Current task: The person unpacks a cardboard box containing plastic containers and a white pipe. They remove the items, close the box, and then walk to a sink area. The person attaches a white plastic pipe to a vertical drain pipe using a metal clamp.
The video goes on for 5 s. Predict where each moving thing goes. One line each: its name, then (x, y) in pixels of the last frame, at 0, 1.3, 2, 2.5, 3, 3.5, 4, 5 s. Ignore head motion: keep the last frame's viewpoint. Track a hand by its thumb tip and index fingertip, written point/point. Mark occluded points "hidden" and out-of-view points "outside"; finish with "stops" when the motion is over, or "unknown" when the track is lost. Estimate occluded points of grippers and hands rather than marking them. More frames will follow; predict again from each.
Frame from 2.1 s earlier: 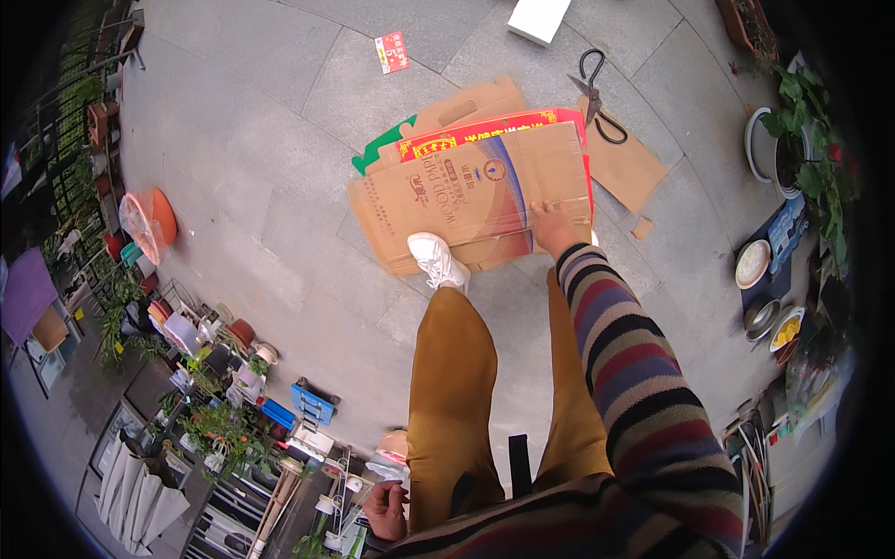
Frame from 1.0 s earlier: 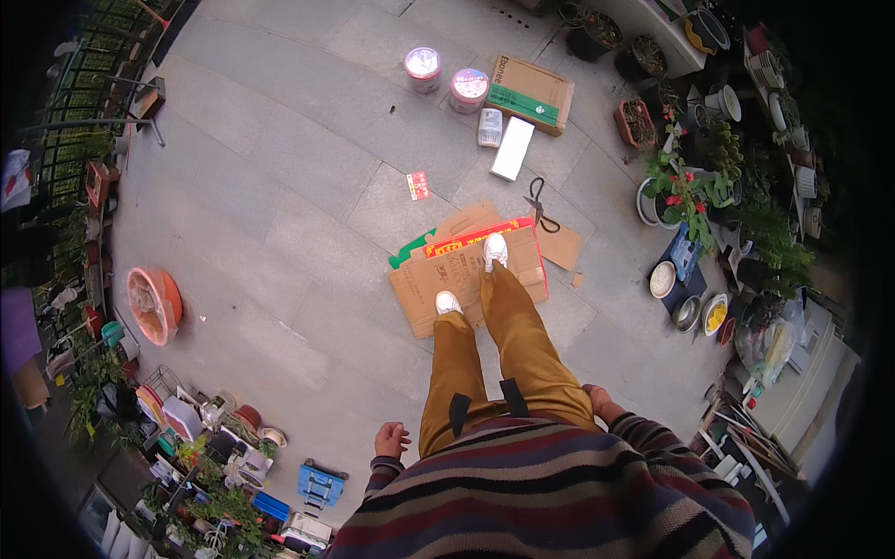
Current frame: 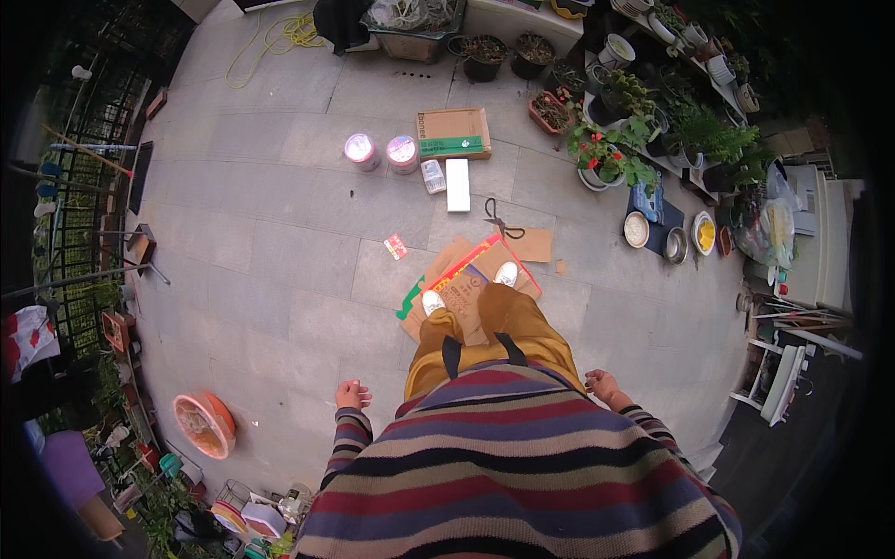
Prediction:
small white adhesive hook: (466, 143) (466, 143) (466, 143) (466, 143) (466, 143) (466, 143) (466, 143) (443, 143)
left hand: (356, 380)/(358, 381) (368, 277)/(365, 279) (387, 336)/(383, 336) (410, 327)/(407, 326) (395, 304)/(396, 306) (450, 337)/(454, 340) (535, 259)/(537, 260) (509, 242)/(514, 240)
right hand: (587, 379)/(583, 379) (529, 434)/(526, 429) (579, 368)/(576, 362) (600, 317)/(597, 313) (610, 272)/(605, 267) (536, 172)/(531, 172) (488, 146)/(486, 143) (451, 148)/(449, 157)

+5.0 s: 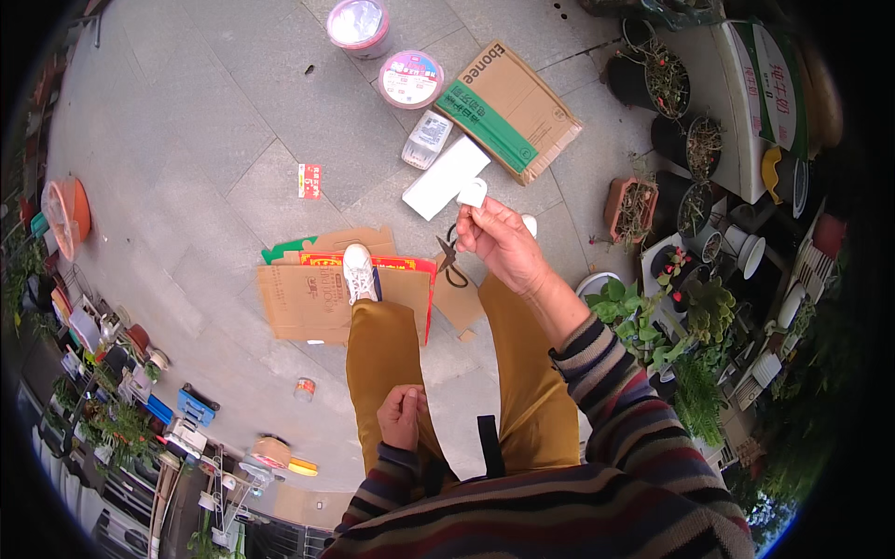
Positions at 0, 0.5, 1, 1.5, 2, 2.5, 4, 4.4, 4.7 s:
small white adhesive hook: (473, 193) (224, 500) outside outside outside outside (487, 550) stops
left hand: (413, 390)/(421, 391) (236, 497)/(200, 499) outside outside outside outside (487, 544)/(484, 543) (493, 554)/(489, 552) (496, 550)/(493, 547)
right hand: (478, 207)/(459, 214) (247, 497)/(225, 472) outside outside outside outside (486, 556)/(486, 553) (490, 556)/(489, 554) (492, 552)/(491, 551)

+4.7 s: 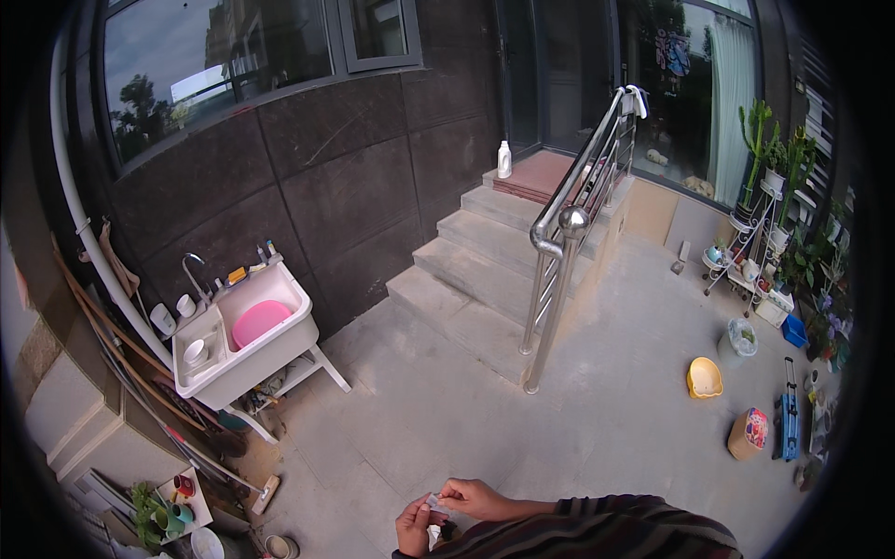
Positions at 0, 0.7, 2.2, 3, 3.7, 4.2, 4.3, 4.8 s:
small white adhesive hook: (434, 500) (373, 385) (328, 268) (298, 312) (241, 372) (180, 342) (169, 327) (137, 304)
left hand: (424, 503)/(429, 493) (373, 387)/(376, 389) (326, 270)/(329, 271) (301, 312)/(299, 314) (241, 369)/(239, 372) (180, 346)/(186, 345) (170, 330)/(176, 330) (137, 306)/(140, 304)
right hand: (439, 502)/(443, 498) (376, 380)/(378, 379) (330, 267)/(332, 266) (298, 308)/(300, 310) (244, 367)/(244, 370) (185, 341)/(183, 340) (174, 326)/(173, 324) (139, 302)/(140, 302)

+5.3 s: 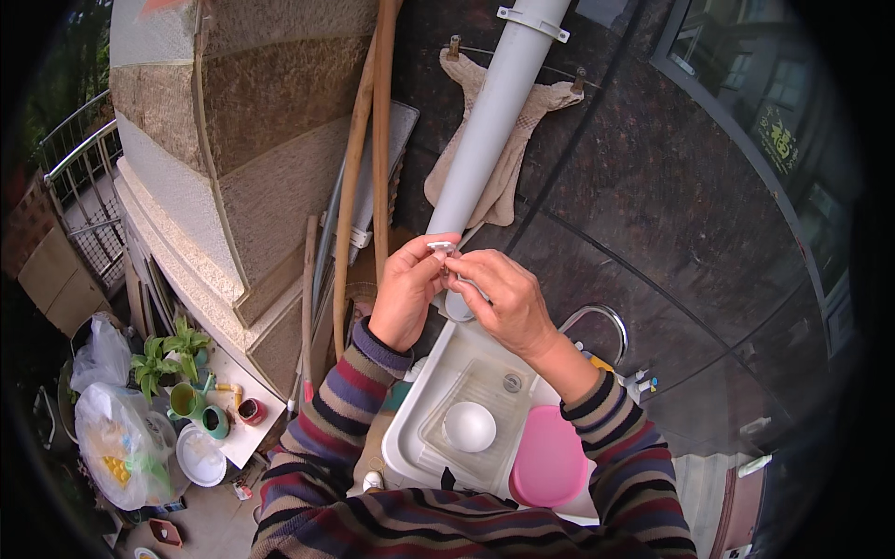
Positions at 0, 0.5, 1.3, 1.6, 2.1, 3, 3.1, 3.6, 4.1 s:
small white adhesive hook: (442, 247) (459, 194) (462, 161) (467, 154) (453, 148) (436, 156) (430, 164) (416, 165) (422, 162)
left hand: (441, 252)/(456, 237) (451, 198)/(462, 198) (456, 165)/(469, 158) (467, 160)/(471, 149) (463, 160)/(452, 142) (444, 168)/(437, 154) (439, 172)/(432, 160) (424, 173)/(417, 165) (428, 169)/(419, 161)
right hand: (461, 280)/(459, 260) (480, 205)/(486, 195) (474, 162)/(482, 163) (477, 151)/(485, 153) (463, 142)/(469, 149) (438, 152)/(444, 147) (443, 158)/(447, 144) (465, 147)/(472, 118) (479, 129)/(472, 89)

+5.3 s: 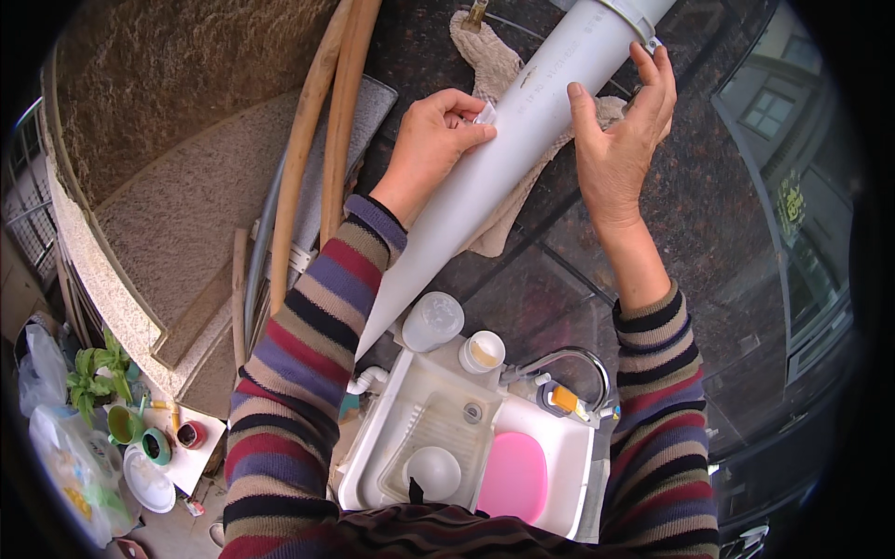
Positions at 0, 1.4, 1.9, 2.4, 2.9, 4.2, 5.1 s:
small white adhesive hook: (485, 115) (500, 39) (475, 13) (540, 29) (556, 30) (549, 39) (553, 33)
left hand: (495, 132)/(488, 112) (514, 50)/(497, 40) (490, 26)/(474, 15) (549, 44)/(534, 33) (564, 43)/(554, 35) (557, 53)/(547, 39) (545, 44)/(546, 37)
right hand: (569, 88)/(628, 48) (543, 29)/(559, 8) (508, 76)/(526, 51) (641, 31)/outside (564, 11)/outside (566, 24)/outside (567, 18)/outside

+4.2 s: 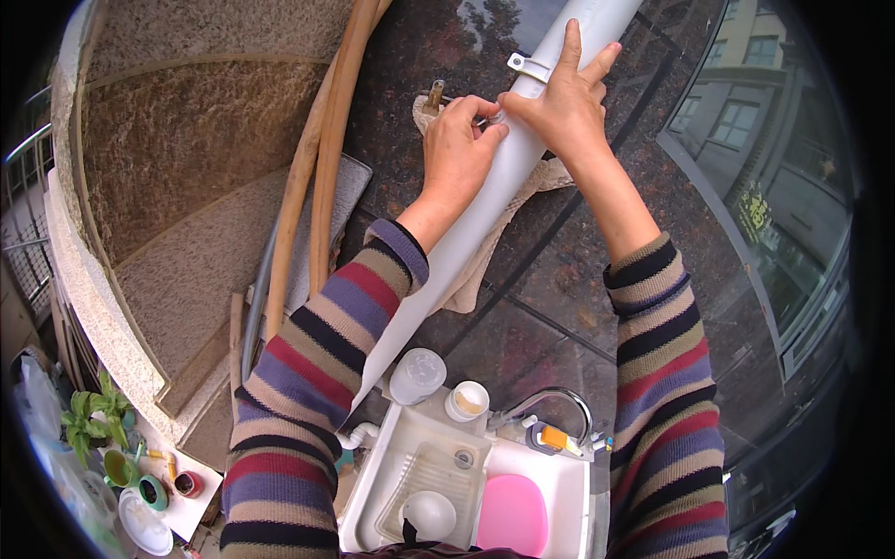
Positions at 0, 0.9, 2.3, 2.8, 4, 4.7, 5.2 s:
left hand: (503, 129)/(495, 115) (493, 122)/(494, 114) (526, 156)/(499, 105) (525, 157)/(500, 105) (527, 157)/(501, 105) (525, 158)/(502, 108) (535, 158)/(509, 107)
right hand: (512, 98)/(578, 22) (512, 93)/(572, 25) (578, 108)/(592, 50) (559, 98)/(575, 88) (563, 108)/(574, 94) (575, 97)/(569, 95) (582, 98)/(581, 98)

